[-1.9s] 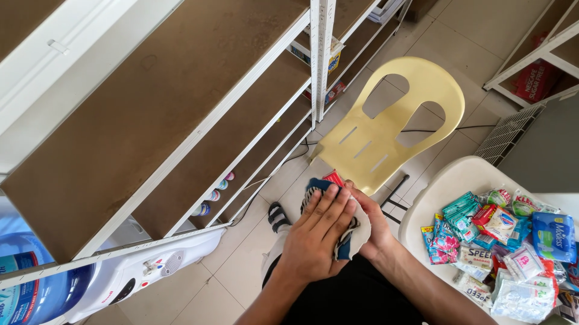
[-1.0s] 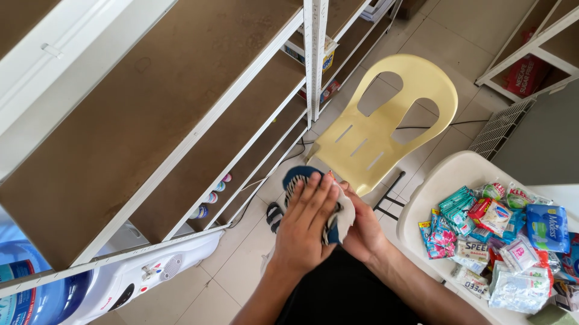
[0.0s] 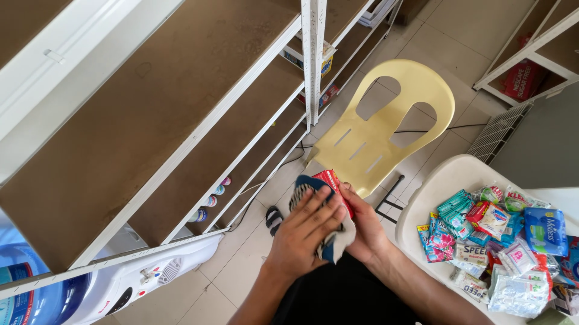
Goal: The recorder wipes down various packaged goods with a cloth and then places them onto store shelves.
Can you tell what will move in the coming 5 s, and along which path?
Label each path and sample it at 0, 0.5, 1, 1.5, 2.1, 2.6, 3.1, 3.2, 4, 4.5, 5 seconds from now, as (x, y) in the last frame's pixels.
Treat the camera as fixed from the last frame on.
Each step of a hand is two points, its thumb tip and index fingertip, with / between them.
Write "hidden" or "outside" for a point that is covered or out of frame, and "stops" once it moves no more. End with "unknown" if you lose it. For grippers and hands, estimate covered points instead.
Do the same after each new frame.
blue, white and striped cloth: (326, 219) (333, 229) (368, 242) (358, 237) (323, 223) (280, 228) (257, 204) (259, 206) (249, 207) (274, 214) (271, 225)
red Star Wax box: (333, 189) (355, 203) (374, 218) (375, 221) (340, 203) (313, 191) (290, 212) (292, 211) (299, 220) (301, 224) (303, 228)
left hand: (339, 246)/(346, 209) (340, 238)/(339, 201) (380, 262)/(369, 214) (386, 260)/(372, 219) (327, 239)/(332, 199) (286, 236)/(298, 204) (266, 214)/(271, 193) (267, 211)/(271, 192) (242, 195)/(256, 195) (269, 233)/(273, 214) (270, 237)/(267, 222)
right hand: (345, 188)/(339, 190) (356, 224)/(380, 219) (371, 234)/(385, 238) (367, 237)/(376, 229) (328, 226)/(344, 226) (310, 207)/(337, 170) (292, 214)/(300, 188) (291, 218)/(300, 189) (294, 238)/(298, 204) (290, 239)/(292, 221) (280, 227)/(288, 203)

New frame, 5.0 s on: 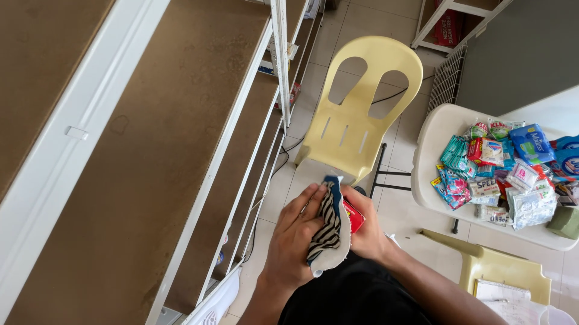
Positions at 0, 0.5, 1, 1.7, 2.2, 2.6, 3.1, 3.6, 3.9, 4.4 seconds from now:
blue, white and striped cloth: (329, 226) (329, 227) (320, 217) (326, 223) (270, 208) (325, 208) (343, 225) (325, 213) (333, 211) (340, 218)
red Star Wax box: (352, 217) hidden hidden hidden (327, 204) (343, 183) (335, 174) (342, 201) (343, 184) (336, 180)
left hand: (333, 237)/(325, 224) (352, 254)/(349, 220) (339, 244)/(334, 209) (340, 242)/(338, 211) (277, 209)/(276, 177) (332, 227)/(330, 191) (352, 253)/(362, 209) (331, 238)/(332, 186) (332, 234)/(342, 186) (345, 246)/(355, 198)
right hand: (329, 226)/(327, 199) (325, 216)/(323, 200) (325, 217)/(327, 205) (321, 215)/(323, 205) (338, 217)/(330, 169) (343, 190)/(330, 169) (353, 183)/(324, 160) (349, 187)/(319, 178) (353, 184)/(323, 173) (355, 180)/(322, 161)

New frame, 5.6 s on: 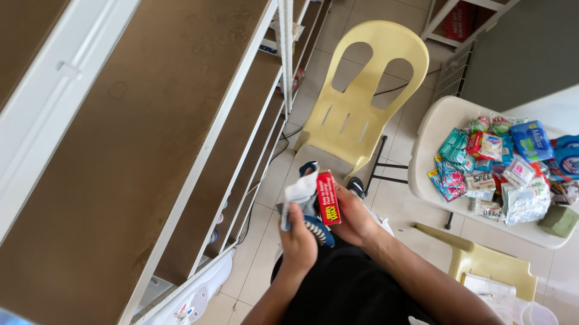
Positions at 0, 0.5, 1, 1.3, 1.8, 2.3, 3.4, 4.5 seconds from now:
blue, white and striped cloth: (305, 203) (329, 206) (333, 182) (358, 164) (400, 150) (387, 147) (197, 212) (165, 236)
red Star Wax box: (328, 198) (339, 171) (356, 157) (370, 146) (394, 126) (364, 118) (232, 181) outside
left hand: (292, 205)/(306, 194) (345, 226)/(345, 191) (352, 209)/(346, 162) (379, 183)/(375, 144) (421, 197)/(415, 143) (406, 166)/(407, 121) (245, 219)/(184, 170) (185, 228)/(171, 204)
right hand: (331, 180)/(311, 175) (347, 165)/(316, 161) (363, 153)/(335, 153) (381, 133)/(353, 134) (411, 101)/(377, 107) (373, 115)/(350, 125) (246, 143)/(226, 159) outside

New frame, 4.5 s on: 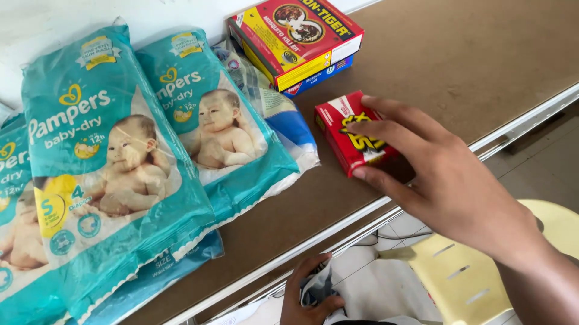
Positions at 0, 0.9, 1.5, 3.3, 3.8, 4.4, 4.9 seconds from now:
blue, white and striped cloth: (318, 287) (310, 306) outside hidden hidden outside outside
red Star Wax box: (355, 133) (307, 112) hidden hidden hidden hidden hidden
left hand: (349, 302)/(333, 260) (338, 318)/(324, 278) outside unknown
right hand: (362, 176)/(355, 134) (336, 146)/(325, 105) outside outside outside outside outside

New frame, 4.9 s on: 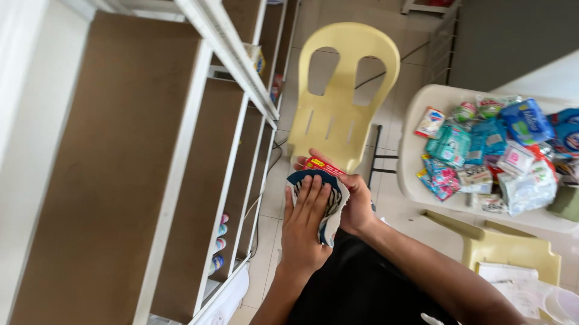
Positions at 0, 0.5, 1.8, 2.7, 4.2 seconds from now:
blue, white and striped cloth: (321, 202) (238, 223) (196, 238) stops
red Star Wax box: (324, 168) hidden (177, 205) (186, 213) (191, 212)
left hand: (333, 223)/(327, 186) (247, 250)/(247, 205) (195, 252)/(207, 221) (188, 274)/(228, 237) (192, 265)/(218, 247)
right hand: (342, 179)/(310, 151) (266, 219)/(245, 192) (236, 221)/(229, 184) (237, 212)/(231, 176) (241, 201)/(231, 169)

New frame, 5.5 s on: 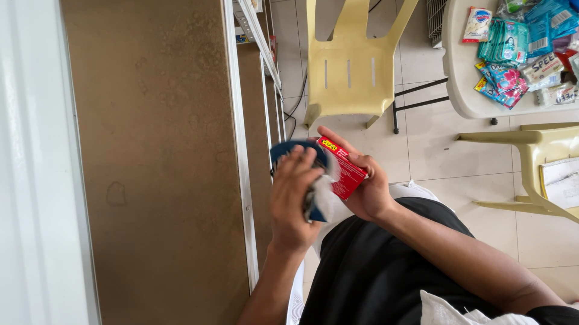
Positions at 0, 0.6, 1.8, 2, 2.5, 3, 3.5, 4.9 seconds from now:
blue, white and striped cloth: (308, 179) (324, 176) (323, 178) (338, 185) (328, 183) (353, 198) (347, 197) (328, 199)
red Star Wax box: (342, 169) hidden hidden (325, 137) (329, 140) (333, 144) (329, 143) hidden
left hand: (315, 185)/(324, 171) (332, 189)/(350, 161) (346, 196)/(342, 150) (357, 218)/(359, 161) (357, 213)/(343, 155) (365, 249)/(384, 180) (360, 245)/(376, 180) (343, 243)/(355, 175)
right hand: (353, 161)/(324, 127) (349, 157)/(322, 124) (360, 165)/(326, 135) (358, 158)/(323, 121) (357, 163)/(325, 124) (370, 148)/(327, 116) (371, 160)/(324, 124) (368, 155)/(314, 134)

